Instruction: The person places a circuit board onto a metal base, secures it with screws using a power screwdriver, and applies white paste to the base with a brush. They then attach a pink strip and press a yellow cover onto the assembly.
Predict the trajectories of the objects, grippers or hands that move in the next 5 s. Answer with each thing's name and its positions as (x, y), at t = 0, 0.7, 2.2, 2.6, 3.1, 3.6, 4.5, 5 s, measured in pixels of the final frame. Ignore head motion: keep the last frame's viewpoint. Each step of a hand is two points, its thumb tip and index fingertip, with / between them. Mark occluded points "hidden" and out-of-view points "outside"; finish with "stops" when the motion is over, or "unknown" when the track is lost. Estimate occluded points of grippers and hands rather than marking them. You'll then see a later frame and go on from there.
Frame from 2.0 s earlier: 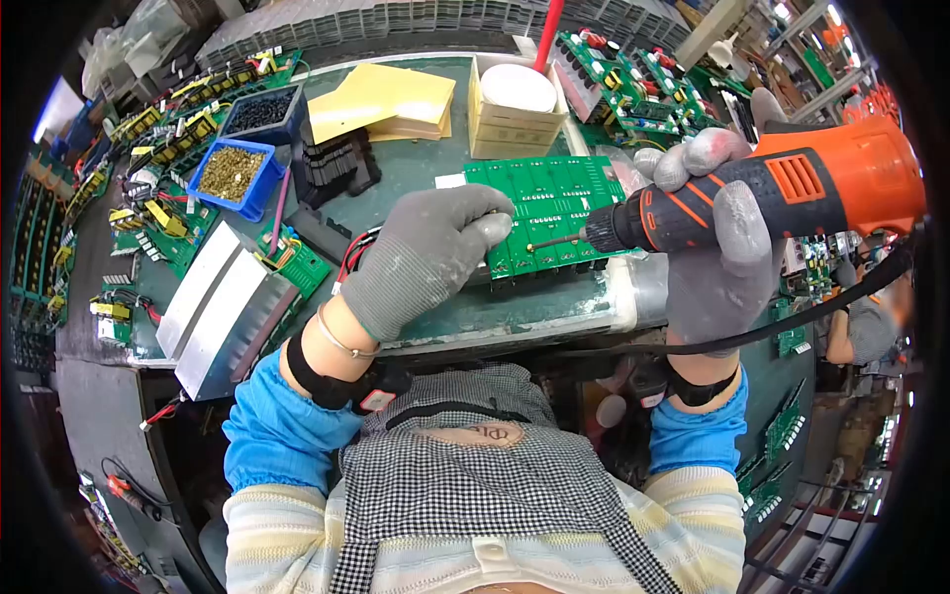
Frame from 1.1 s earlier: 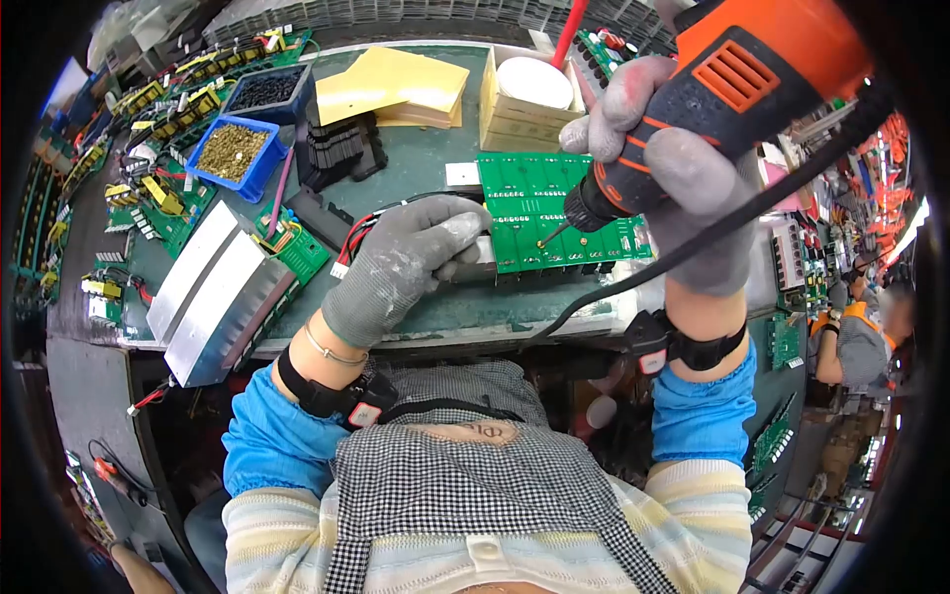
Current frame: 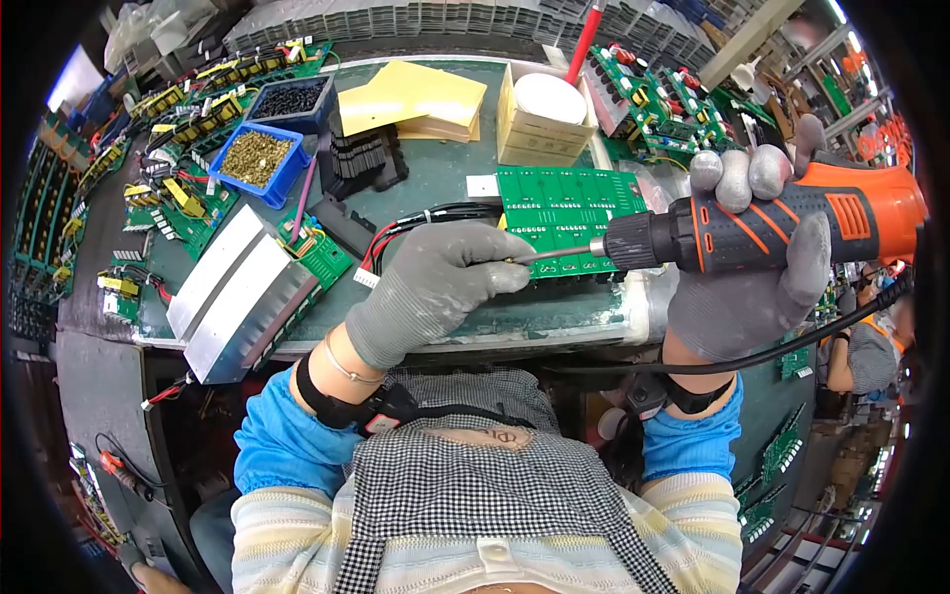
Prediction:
orange and black power screwdriver: (769, 226) (778, 221) (687, 231) (691, 227) (758, 146) (743, 109) (787, 158) (801, 180)
green circuit board with metal heat sinks: (568, 220) (568, 220) (570, 233) (572, 231) (577, 228) (576, 228) (594, 222) (594, 222)
left hand: (518, 280)/(520, 259) (568, 247)/(564, 217) (504, 233)/(506, 167) (507, 232)/(509, 172) (516, 224)/(513, 163) (516, 221)/(508, 165) (577, 254)/(578, 185) (568, 218)/(565, 212)
right hand: (820, 234)/(787, 114) (824, 215)/(802, 159) (734, 206)/(693, 200) (737, 202)/(699, 192) (778, 139)/(744, 117) (719, 96)/(697, 78) (835, 161)/(786, 63) (850, 186)/(813, 95)

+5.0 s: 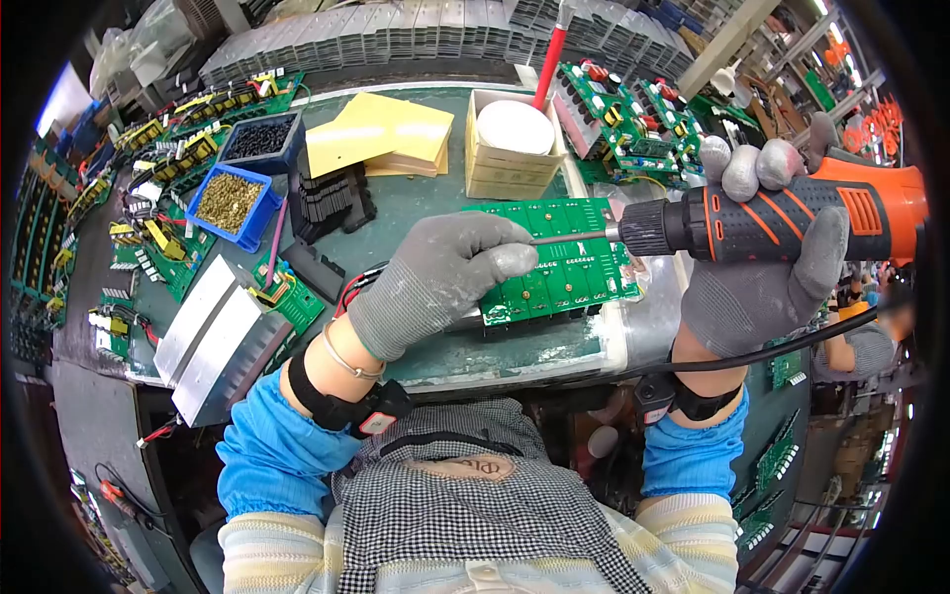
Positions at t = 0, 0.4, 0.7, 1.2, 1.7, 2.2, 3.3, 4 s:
orange and black power screwdriver: (779, 218) (783, 228) (777, 220) (717, 153) (621, 102) (551, 61) (692, 342) (686, 328)
left hand: (526, 266)/(525, 256) (533, 269)/(528, 254) (532, 270)/(525, 245) (488, 336)/(442, 211) (498, 332)/(445, 215) (500, 332)/(443, 221) (423, 312)/(412, 256) (424, 281)/(413, 265)
right hand: (838, 228)/(797, 114) (844, 243)/(802, 130) (832, 221)/(791, 128) (699, 132)/(679, 98) (596, 134)/(619, 51) (550, 71)/(536, 56) (696, 295)/(686, 272) (624, 249)/(612, 212)

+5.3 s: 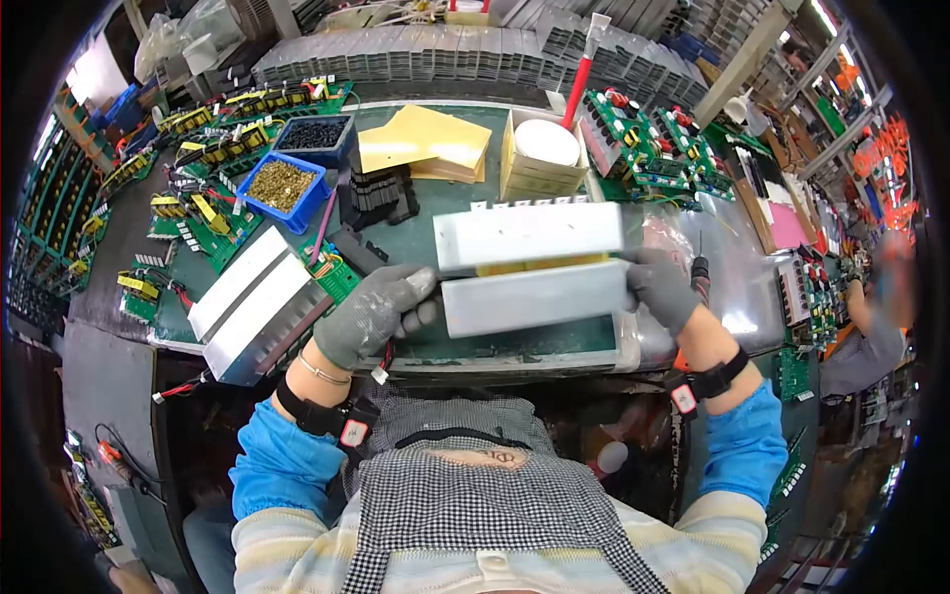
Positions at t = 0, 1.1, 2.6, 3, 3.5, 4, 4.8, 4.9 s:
green circuit board with metal heat sinks: (531, 267) (514, 268) (519, 216) (515, 221) stops
red-handled brush: (582, 77) (612, 51) (631, 164) (656, 161) (605, 132) (630, 134) (640, 140) (615, 132)
left hand: (431, 273)/(443, 300) (463, 339)/(431, 248) (455, 231)/(460, 263) (452, 239)/(455, 270) stops
right hand: (610, 264)/(606, 273) (598, 90)/(593, 50) (598, 169)/(594, 139) (612, 172)/(616, 140) (504, 168)/(520, 154) (548, 162)/(559, 155) (569, 160)/(573, 149) (533, 163)/(541, 150)

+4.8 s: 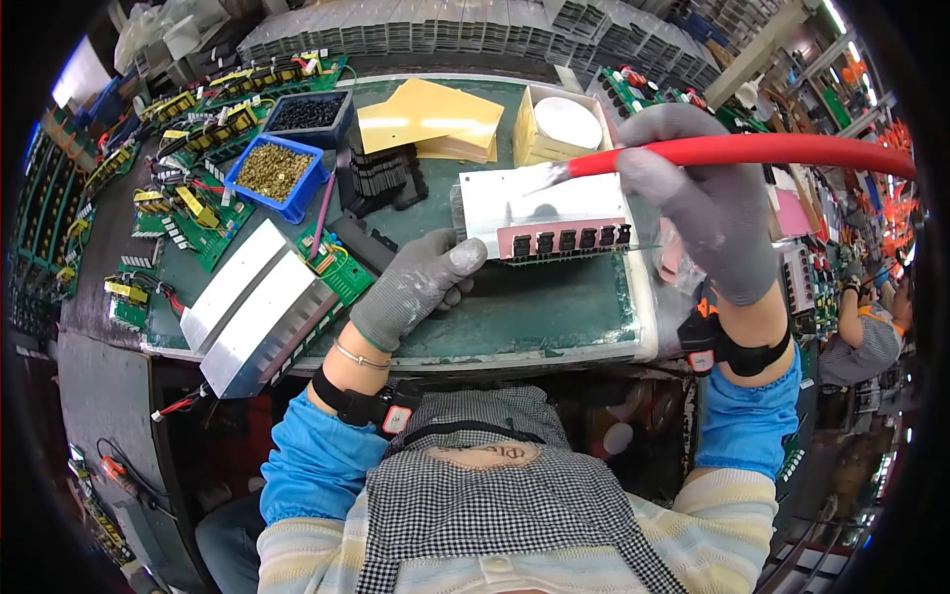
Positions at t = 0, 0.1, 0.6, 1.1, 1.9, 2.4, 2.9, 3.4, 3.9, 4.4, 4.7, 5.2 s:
green circuit board with metal heat sinks: (543, 214) (543, 215) (544, 216) (548, 216) (545, 219) (549, 218) (550, 219) (554, 225) (557, 251) (566, 271) stops
red-handled brush: (720, 151) (698, 140) (688, 129) (733, 150) (709, 160) (764, 179) (769, 182) (763, 192) (799, 191) (670, 109) (599, 92) (623, 151)
left hand: (484, 236)/(478, 260) (481, 236)/(477, 260) (482, 239)/(475, 262) (484, 235)/(479, 258) (484, 240)/(481, 257) (484, 241)/(477, 261) (485, 244)/(471, 267) (492, 254)/(481, 261) (511, 312)/(484, 247) (493, 333)/(475, 225) (491, 333)/(473, 223) (500, 337)/(479, 228)
right hand: (633, 160)/(633, 145) (596, 160)/(599, 143) (573, 160)/(589, 152) (652, 160)/(661, 161) (599, 171)/(612, 166) (683, 170)/(687, 167) (693, 176)/(696, 170) (700, 187)/(701, 180) (763, 175)/(754, 160) (626, 120)/(620, 115) (583, 120)/(590, 117) (597, 134)/(595, 124)

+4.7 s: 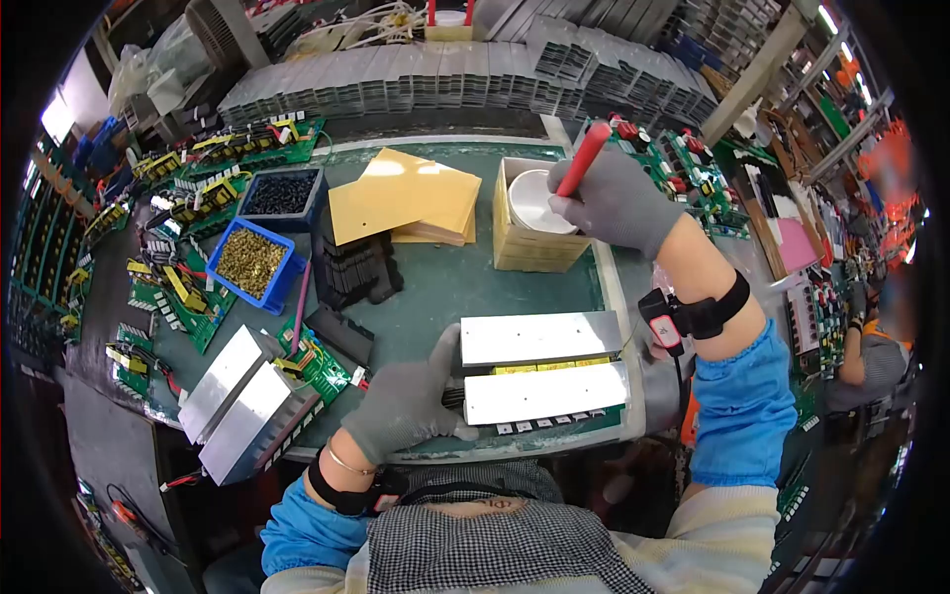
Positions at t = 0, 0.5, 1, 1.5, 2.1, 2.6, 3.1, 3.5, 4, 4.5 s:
green circuit board with metal heat sinks: (542, 371) (542, 372) (549, 380) (559, 424) stops
red-handled brush: (579, 166) (606, 241) (754, 270) (655, 315) (642, 312) (722, 304) (647, 317) (701, 308) (652, 312) (644, 312)
left hand: (465, 434)/(447, 321) (473, 440)/(452, 328) (464, 430)/(449, 333) (463, 435)/(470, 386) (463, 436)/(470, 385) (469, 434)/(474, 390) (467, 435)/(471, 385) stops
right hand: (561, 203)/(569, 196) (574, 225)/(571, 214) (740, 294)/(739, 258) (628, 367)/(614, 358) (605, 369)/(610, 362) (698, 341)/(696, 337) (614, 383)/(606, 370) (669, 351)/(670, 344) (621, 382)/(624, 360) (629, 374)/(618, 350)

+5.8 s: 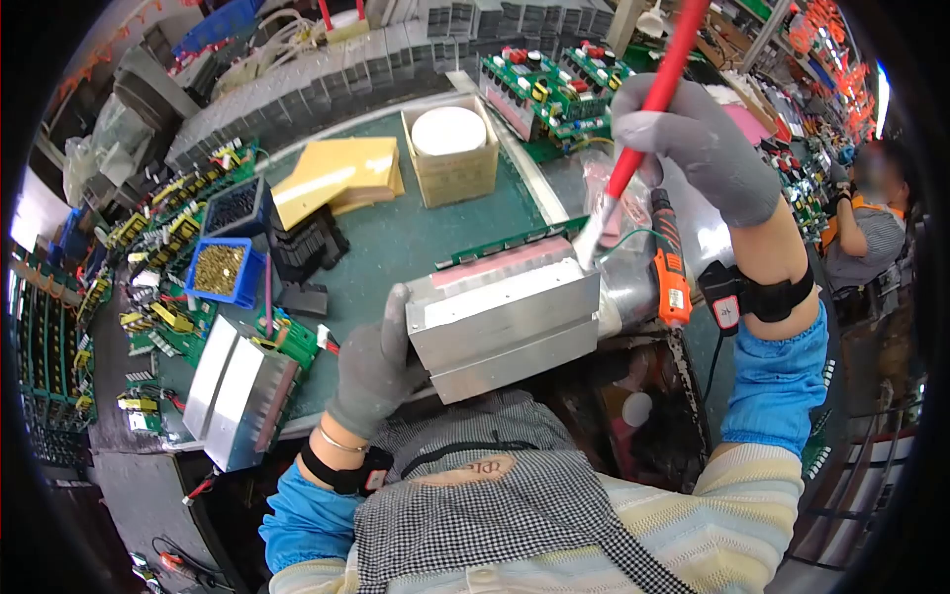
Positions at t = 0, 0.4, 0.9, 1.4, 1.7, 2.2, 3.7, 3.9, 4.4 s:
green circuit board with metal heat sinks: (505, 315) (471, 284) (474, 276) stops
red-handled brush: (646, 126) (606, 60) (489, 47) (462, 62) (462, 62) (462, 62) hidden hidden hidden
pink strip: hidden hidden hidden hidden (614, 222) (633, 230) (497, 304) (493, 304) (490, 305)
left hand: (431, 355)/(395, 280) (430, 363)/(389, 262) (430, 353)/(392, 265) (427, 345)/(403, 270) (428, 350)/(396, 269) (408, 347)/(356, 255) (463, 322)/(436, 342) (461, 320)/(415, 325) (455, 321)/(379, 286)
right hand: (624, 121)/(624, 134) (622, 45)/(605, 16) (497, 66)/(484, 56) (615, 238)/(615, 225) (613, 228)/(606, 219) (660, 205)/(645, 195) (534, 291)/(557, 256) (532, 289)/(565, 249) (527, 289)/(572, 236)

